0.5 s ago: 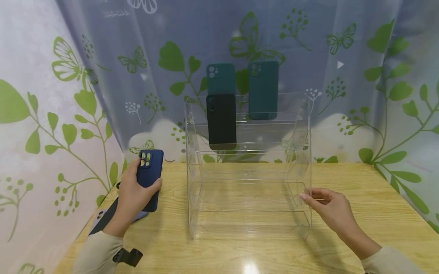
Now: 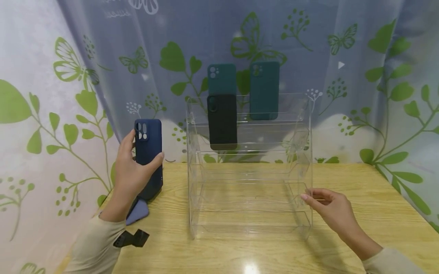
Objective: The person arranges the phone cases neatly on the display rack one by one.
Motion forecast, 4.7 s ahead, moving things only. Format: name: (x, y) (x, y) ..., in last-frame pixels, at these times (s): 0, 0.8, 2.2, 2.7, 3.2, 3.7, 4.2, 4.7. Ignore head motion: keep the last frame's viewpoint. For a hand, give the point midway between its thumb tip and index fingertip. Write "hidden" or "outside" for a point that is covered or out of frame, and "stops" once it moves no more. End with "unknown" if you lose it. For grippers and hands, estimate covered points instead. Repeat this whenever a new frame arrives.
navy blue phone case: (149, 151) (183, 121) (266, 106) (268, 115) stops
left hand: (152, 141) (183, 112) (262, 96) (264, 107) (264, 113) (265, 117) stops

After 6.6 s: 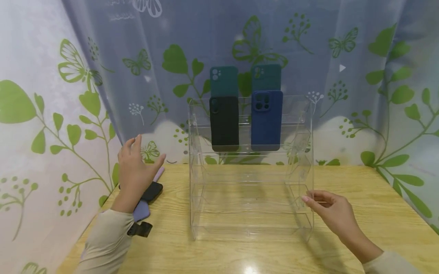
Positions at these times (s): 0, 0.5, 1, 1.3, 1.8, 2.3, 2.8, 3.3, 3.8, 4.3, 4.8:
black phone case with square camera cutout: (116, 219) (116, 219) (122, 211) (121, 212) (121, 213) (121, 202) (133, 184) (152, 165) (175, 144) (204, 137) (222, 139)
left hand: (155, 145) (133, 174) (128, 202) (127, 208) (126, 209) (126, 197) (138, 179) (154, 161) (178, 139) (203, 131) (220, 133)

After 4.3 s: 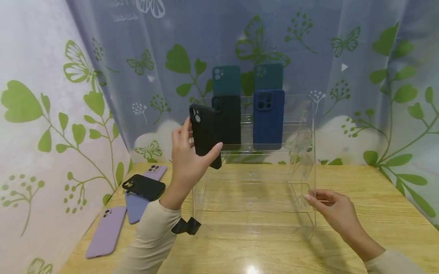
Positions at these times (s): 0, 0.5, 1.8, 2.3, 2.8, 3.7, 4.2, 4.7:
black phone case with square camera cutout: (206, 135) (224, 138) (230, 149) (230, 149) (230, 150) (227, 152) stops
left hand: (206, 131) (222, 132) (228, 144) (228, 144) (227, 144) (172, 153) (139, 174) (126, 199)

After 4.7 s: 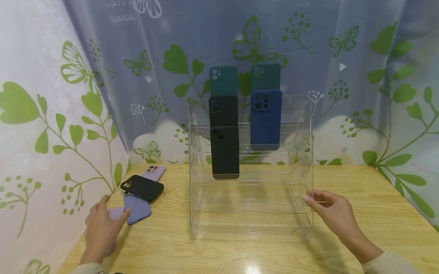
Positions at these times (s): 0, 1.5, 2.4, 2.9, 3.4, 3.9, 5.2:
lilac phone case: (116, 215) (112, 226) (117, 203) (130, 183) (146, 166) (166, 151) (250, 130)
left hand: (123, 200) (118, 216) (120, 195) (134, 175) (149, 159) (169, 146) (248, 123)

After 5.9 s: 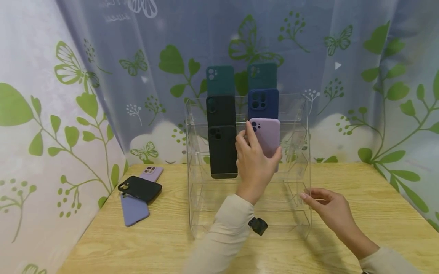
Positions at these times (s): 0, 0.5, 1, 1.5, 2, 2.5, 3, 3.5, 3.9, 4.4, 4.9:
lilac phone case: (267, 142) (269, 144) (267, 147) (267, 148) (267, 148) (264, 151) stops
left hand: (262, 133) (263, 136) (261, 142) (262, 143) (259, 140) (248, 134) (205, 135) (158, 150) (137, 168) (134, 188) (142, 193)

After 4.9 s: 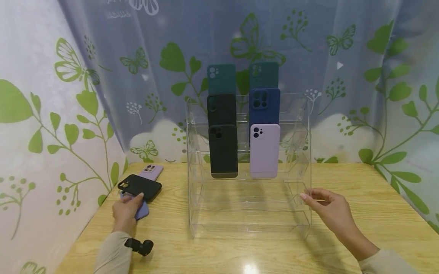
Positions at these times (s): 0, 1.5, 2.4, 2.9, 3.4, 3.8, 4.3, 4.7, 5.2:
black phone case with oval camera cutout: (140, 187) (138, 196) (140, 192) (129, 184) (134, 171) (146, 162) (172, 155) (199, 153) (221, 163)
left hand: (141, 192) (134, 191) (144, 189) (136, 179) (141, 166) (153, 157) (175, 152) (200, 151) (219, 158)

